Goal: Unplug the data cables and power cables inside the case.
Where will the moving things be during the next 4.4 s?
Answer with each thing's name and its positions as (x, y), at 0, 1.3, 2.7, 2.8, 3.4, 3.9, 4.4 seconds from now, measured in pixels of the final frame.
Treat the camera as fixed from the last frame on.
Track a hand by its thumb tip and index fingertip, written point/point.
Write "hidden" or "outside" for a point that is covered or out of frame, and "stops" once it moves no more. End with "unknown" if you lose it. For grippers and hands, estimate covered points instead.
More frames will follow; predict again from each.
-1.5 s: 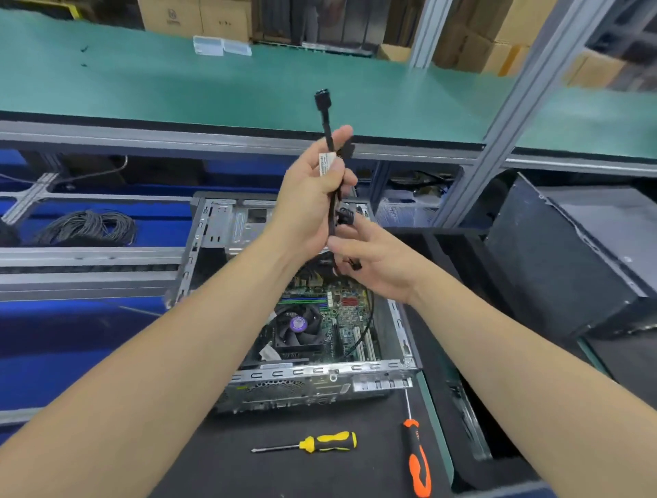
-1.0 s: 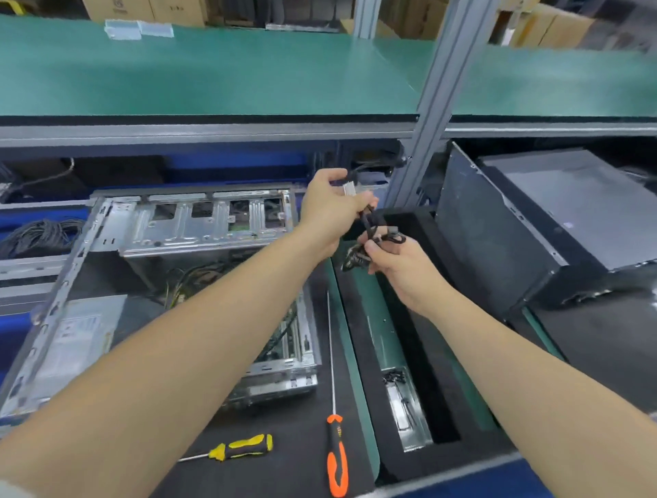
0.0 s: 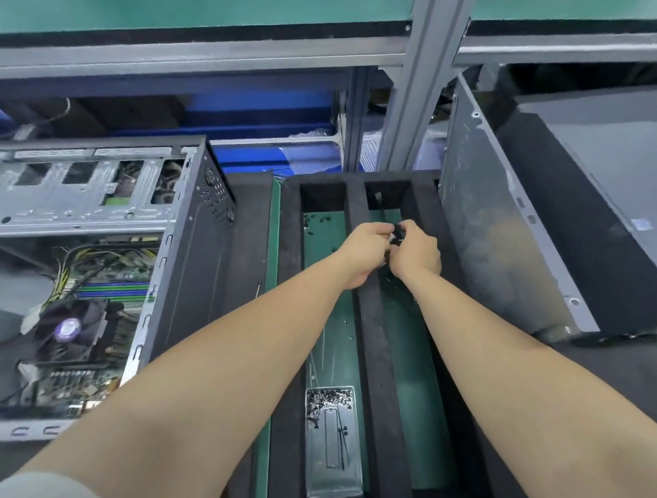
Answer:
black and yellow power cable bundle: (77, 262) (77, 262) (114, 256) (121, 255) (122, 252) (120, 253) (128, 249)
left hand: (383, 249)/(388, 232) (184, 206)/(212, 210) (82, 274)/(100, 250) (89, 273)/(109, 241) (90, 267)/(85, 265) (78, 253)/(82, 256) (81, 263)/(108, 243)
right hand: (400, 246)/(399, 231) (219, 180)/(231, 191) (109, 274)/(137, 257) (110, 270)/(145, 254) (129, 258)/(150, 245) (131, 256)/(154, 247) (137, 255)/(158, 248)

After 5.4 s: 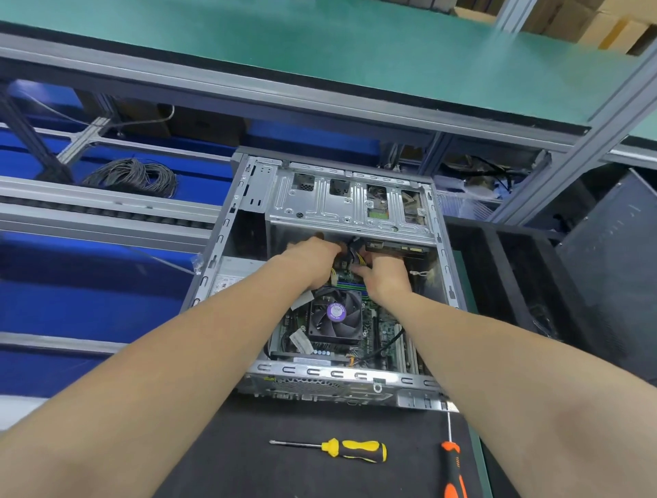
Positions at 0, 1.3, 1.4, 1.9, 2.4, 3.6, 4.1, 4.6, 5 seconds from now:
left hand: (314, 268)/(337, 255) (306, 283)/(342, 263) (305, 283)/(341, 262) (307, 285)/(337, 262) (305, 282)/(341, 262) (308, 287)/(336, 262) (310, 289)/(337, 261) (308, 286)/(335, 261) (313, 285)/(330, 263)
right hand: (353, 264)/(364, 268) (369, 268)/(358, 266) (370, 268)/(360, 265) (369, 269)/(360, 262) (372, 270)/(362, 263) (373, 276)/(362, 260) (352, 259)/(360, 260) (353, 256)/(365, 266) (354, 246)/(370, 266)

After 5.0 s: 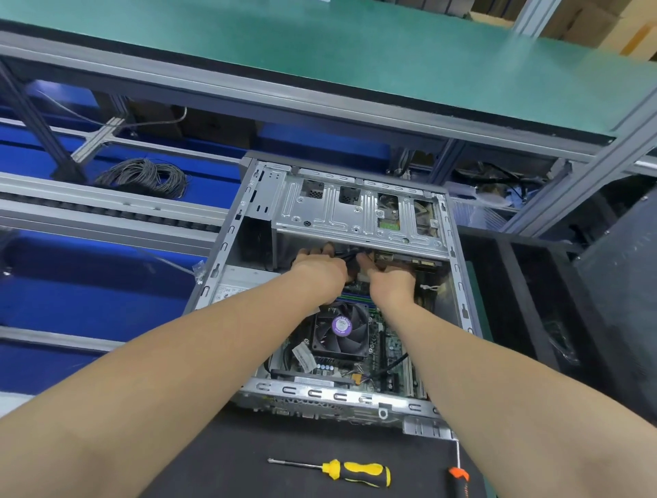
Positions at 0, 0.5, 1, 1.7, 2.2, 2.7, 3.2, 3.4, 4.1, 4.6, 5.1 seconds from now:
black and yellow power cable bundle: (352, 265) (358, 272) (305, 275) (296, 274) (296, 274) (302, 277) (300, 266) (301, 264) (296, 276) (321, 282) (328, 274)
black data cable with yellow connector: hidden hidden hidden hidden hidden hidden hidden hidden (322, 332) (384, 344) (384, 344)
left hand: (319, 294)/(337, 272) (318, 270)/(340, 264) (281, 255)/(297, 255) (276, 265)/(282, 271) (279, 282)/(278, 285) (292, 274)/(297, 285) (280, 262)/(301, 276) (282, 262)/(297, 271) (280, 267)/(293, 278) (317, 292)/(307, 293) (320, 277)/(308, 290)
right hand: (363, 255)/(379, 277) (373, 275)/(374, 272) (345, 282)/(327, 274) (299, 270)/(312, 265) (300, 263)/(308, 278) (310, 269)/(321, 273) (293, 307)/(300, 288) (296, 307)/(293, 285) (295, 285)/(304, 292) (334, 287)/(330, 277) (357, 281)/(345, 276)

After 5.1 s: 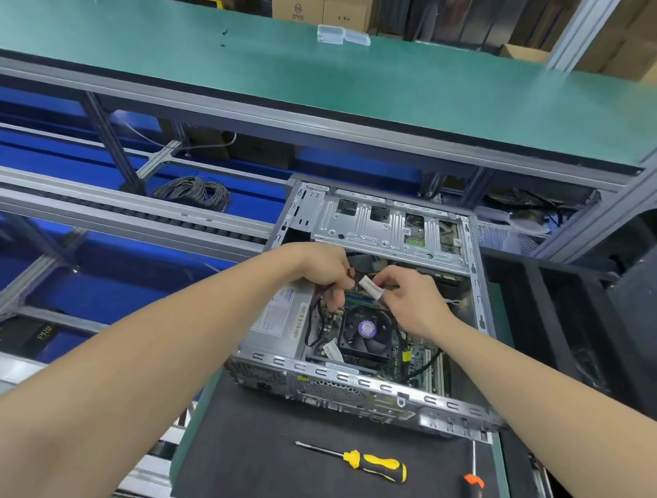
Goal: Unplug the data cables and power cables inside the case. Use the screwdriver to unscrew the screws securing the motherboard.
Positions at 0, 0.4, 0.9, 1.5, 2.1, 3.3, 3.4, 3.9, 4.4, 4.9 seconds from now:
long orange-handled screwdriver: (473, 483) (473, 483) (473, 483) (473, 483) (473, 483) (473, 483) (473, 483) (473, 483) outside (593, 460)
black data cable with yellow connector: (406, 354) (406, 354) (397, 334) (388, 312) hidden (411, 335) stops
left hand: (349, 283)/(339, 295) (341, 255)/(340, 281) (335, 270)/(330, 285) (346, 289)/(358, 283) (342, 261)/(352, 265) (412, 305)/(423, 308) (451, 314)/(459, 317) (539, 482)/outside outside/(461, 497) outside
right hand: (383, 289)/(372, 284) (371, 309)/(374, 286) (399, 334)/(408, 332) (413, 308)/(415, 309) (324, 351)/(317, 337) (451, 303)/(454, 303) (469, 310)/(472, 312) (542, 443)/(544, 455) outside outside

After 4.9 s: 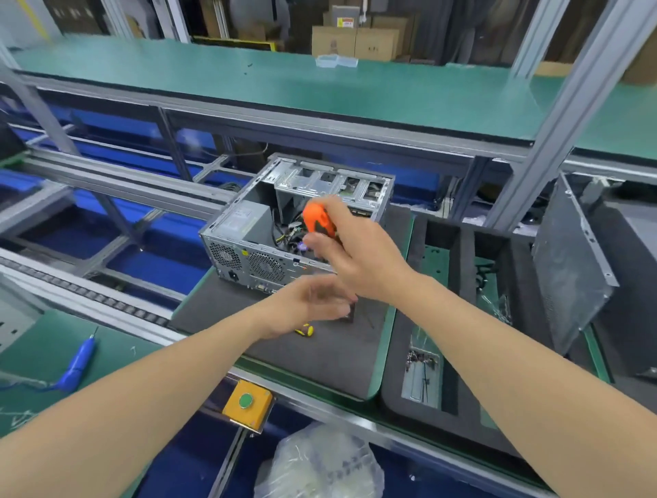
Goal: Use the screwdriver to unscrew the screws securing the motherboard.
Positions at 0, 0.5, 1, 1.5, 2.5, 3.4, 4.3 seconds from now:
long orange-handled screwdriver: (322, 228) (285, 101) (277, 97) (302, 103) (290, 131) (295, 135) (294, 136)
left hand: (343, 311)/(349, 303) (285, 169)/(284, 167) (275, 175)/(282, 165) (291, 163)/(294, 164) (284, 218)/(285, 225) (277, 219)/(274, 225) (278, 210)/(285, 212)
right hand: (306, 235)/(309, 214) (247, 64)/(269, 50) (253, 73)/(265, 66) (264, 60)/(275, 58) (273, 108)/(285, 107) stops

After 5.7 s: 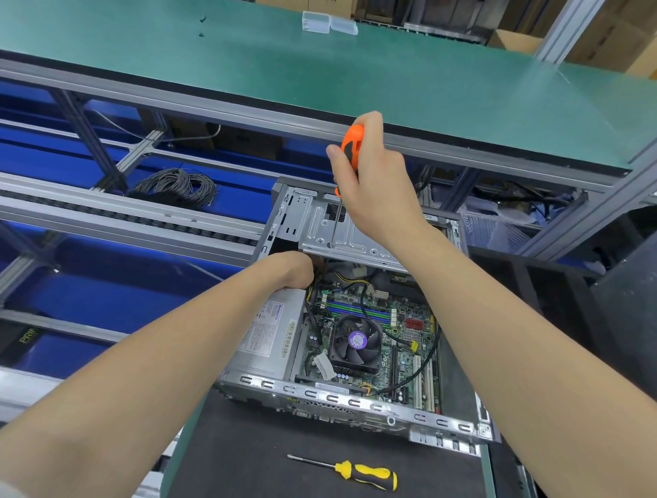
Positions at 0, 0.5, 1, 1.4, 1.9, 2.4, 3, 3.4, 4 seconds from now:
right hand: (334, 146)/(352, 142) (333, 148)/(352, 141) (330, 147)/(347, 143) (333, 143)/(350, 138) (337, 143)/(354, 138) (339, 161)/(345, 154) (322, 140)/(355, 160) (316, 145)/(347, 160) (311, 127)/(358, 135)

